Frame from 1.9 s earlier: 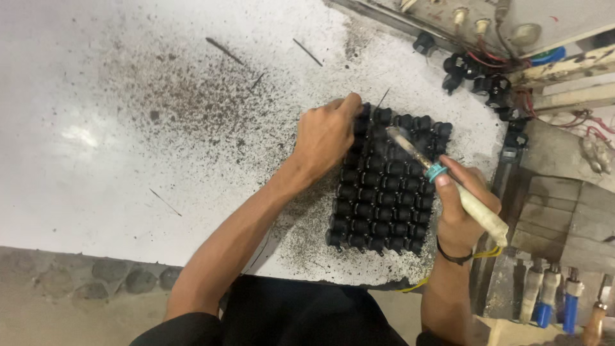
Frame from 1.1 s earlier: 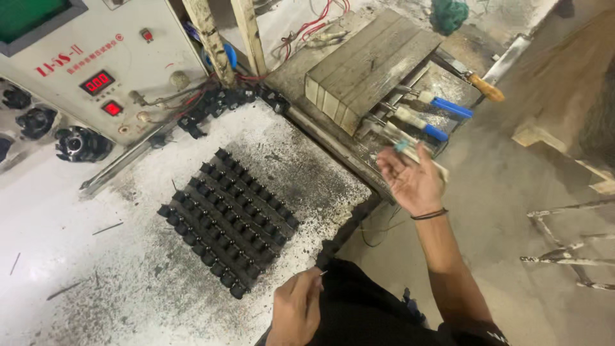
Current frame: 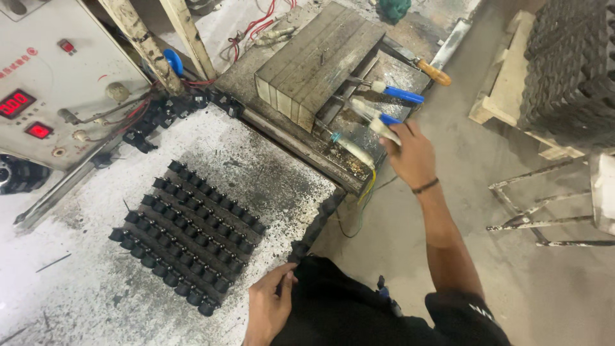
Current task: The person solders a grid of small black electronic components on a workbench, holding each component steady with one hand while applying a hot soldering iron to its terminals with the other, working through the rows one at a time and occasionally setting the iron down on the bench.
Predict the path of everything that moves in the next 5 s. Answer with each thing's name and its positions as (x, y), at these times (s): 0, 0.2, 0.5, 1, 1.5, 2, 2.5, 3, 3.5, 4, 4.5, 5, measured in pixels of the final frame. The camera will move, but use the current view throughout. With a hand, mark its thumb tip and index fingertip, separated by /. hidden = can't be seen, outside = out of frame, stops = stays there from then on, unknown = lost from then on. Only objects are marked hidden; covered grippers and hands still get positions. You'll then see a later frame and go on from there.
soldering iron with cream handle and green cord: (379, 127) (374, 176) (229, 247) (277, 223) (263, 279) (256, 287) (253, 287) (247, 296) (247, 294) (247, 294) (239, 283) (241, 282)
thin solder wire: (292, 270) (304, 264) (258, 253) (188, 336) (194, 311) (201, 307) (196, 308) (199, 304) (200, 308) (196, 308) (182, 302) (195, 297)
left hand: (289, 272)/(293, 264) (299, 267)/(304, 262) (254, 264)/(257, 255) outside/(190, 339) (195, 326)/(188, 312) (203, 317)/(199, 307) (197, 319)/(193, 310) (203, 320)/(199, 307) (201, 321)/(196, 309) (199, 315)/(192, 309) (183, 317)/(178, 303) (193, 314)/(193, 299)
right hand: (379, 137)/(388, 127) (370, 190)/(376, 175) (282, 284)/(273, 272) (299, 212)/(276, 215) (278, 279)/(265, 269) (270, 286)/(259, 276) (269, 286)/(258, 276) (264, 297)/(256, 283) (264, 293)/(256, 280) (264, 292)/(256, 279) (253, 280)/(244, 270) (256, 279)/(246, 270)

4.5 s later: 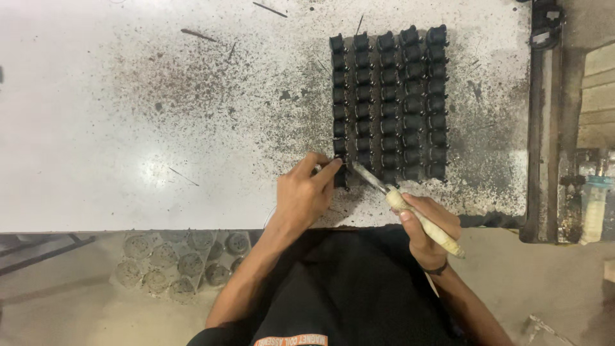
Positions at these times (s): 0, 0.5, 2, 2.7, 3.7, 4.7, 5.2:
soldering iron with cream handle and green cord: (397, 200) (395, 199) (400, 184) (394, 178) (393, 179) (395, 163) (393, 162)
thin solder wire: (343, 161) (344, 163) (343, 140) (344, 143) (345, 140) (347, 124) (347, 126)
left hand: (331, 171)/(342, 158) (329, 172)/(341, 163) (320, 163)/(331, 146) (331, 156)/(337, 148) (332, 152)/(338, 144) (332, 133)/(338, 128) (330, 133)/(339, 127)
right hand: (405, 210)/(406, 194) (403, 208)/(402, 193) (409, 193)/(410, 177) (408, 187)/(405, 172) (404, 189)/(403, 174) (405, 170)/(406, 154) (402, 171)/(405, 155)

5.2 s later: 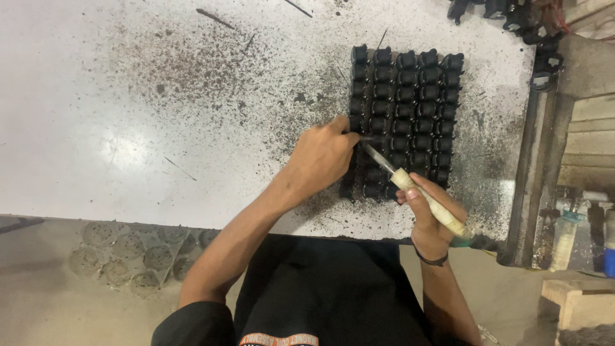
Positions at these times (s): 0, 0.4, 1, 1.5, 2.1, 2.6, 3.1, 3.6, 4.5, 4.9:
soldering iron with cream handle and green cord: (403, 180) (407, 178) (429, 168) (411, 158) (409, 156) (415, 156) (407, 160) (412, 144) (407, 142) (413, 140)
thin solder wire: (362, 138) (358, 137) (381, 137) (362, 120) (362, 119) (363, 122) (363, 117) (378, 58) (366, 100) (366, 104)
left hand: (345, 143)/(354, 138) (343, 144)/(352, 138) (350, 146)/(363, 138) (340, 127)/(353, 116) (347, 127)/(352, 124) (354, 131)/(359, 124) (348, 126)/(353, 122) (353, 69)/(373, 52) (351, 108)/(357, 102) (353, 114)/(355, 112)
right hand: (412, 190)/(415, 175) (418, 189)/(420, 174) (441, 179)/(443, 164) (422, 166)/(423, 151) (423, 165)/(422, 150) (427, 167)/(429, 152) (416, 172)/(415, 155) (423, 152)/(424, 138) stops

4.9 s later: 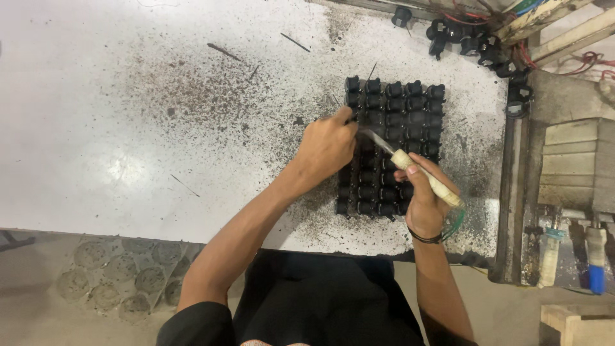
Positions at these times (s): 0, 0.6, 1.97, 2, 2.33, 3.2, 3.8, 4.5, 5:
soldering iron with cream handle and green cord: (402, 160) (404, 160) (399, 144) (399, 144) (403, 143) (401, 144) (407, 120) stops
thin solder wire: (358, 127) (359, 122) (359, 109) (359, 109) (358, 110) (358, 107) (360, 86) (362, 90) (358, 93)
left hand: (348, 136)/(349, 134) (347, 129)/(350, 126) (347, 115)/(351, 114) (347, 116)/(351, 114) (349, 119)/(348, 118) (347, 112)/(350, 111) (348, 85)/(363, 78) (351, 95)/(353, 93) (348, 99)/(351, 100)
right hand: (413, 167)/(412, 154) (418, 166)/(416, 153) (411, 150)/(409, 138) (411, 150)/(410, 138) (413, 150)/(412, 139) (413, 152)/(414, 138) (420, 124)/(417, 113) stops

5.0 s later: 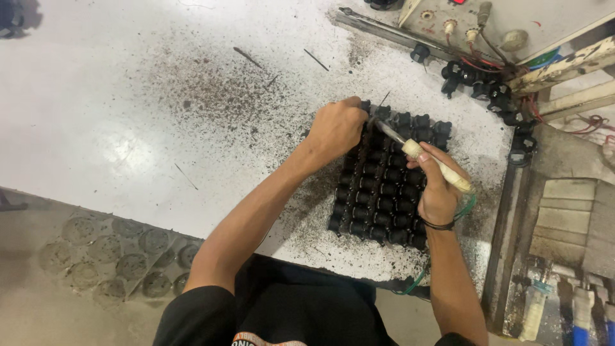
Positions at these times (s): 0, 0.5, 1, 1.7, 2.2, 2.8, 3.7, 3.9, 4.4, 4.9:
soldering iron with cream handle and green cord: (412, 149) (409, 149) (417, 133) (411, 135) (413, 133) (443, 138) (432, 140) (431, 142) (432, 142) (453, 143)
thin solder wire: (368, 116) (370, 112) (420, 36) (374, 104) (373, 103) (403, 90) (394, 109) (393, 108) stops
left hand: (358, 120)/(361, 122) (359, 117)/(365, 113) (393, 60)/(412, 43) (364, 103)/(364, 103) (364, 104)/(364, 105) (390, 89)/(390, 90) (386, 106)/(387, 108) stops
right hand: (424, 156)/(422, 146) (420, 157)/(418, 146) (432, 138)/(427, 129) (426, 138)/(421, 129) (428, 138)/(424, 128) (463, 145)/(458, 134) (451, 142)/(445, 133) (449, 143)/(442, 136) (448, 146)/(445, 136) (473, 151)/(467, 138)

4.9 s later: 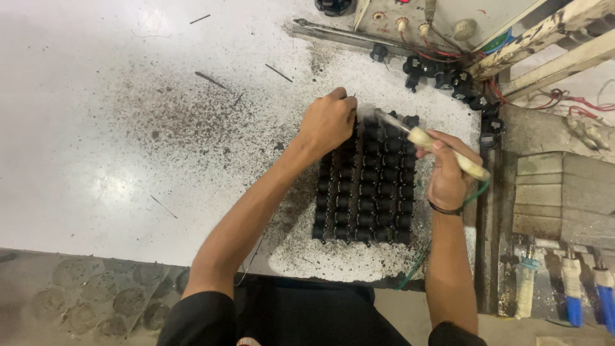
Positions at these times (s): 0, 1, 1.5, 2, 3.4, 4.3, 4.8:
soldering iron with cream handle and green cord: (419, 137) (400, 155) (400, 154) (424, 161) (399, 169) (399, 183) (397, 184)
thin solder wire: (357, 107) (358, 127) (357, 123) (356, 113) (354, 139) (352, 154) (356, 155)
left hand: (352, 109)/(351, 109) (351, 132)/(354, 128) (350, 126)/(353, 124) (349, 129)/(349, 121) (345, 145)/(350, 143) (341, 157)/(346, 154) (344, 161)/(347, 159)
right hand: (438, 142)/(431, 130) (417, 157)/(411, 150) (417, 158)/(411, 149) (443, 167)/(434, 156) (418, 173)/(412, 164) (419, 188)/(413, 178) (417, 188)/(410, 179)

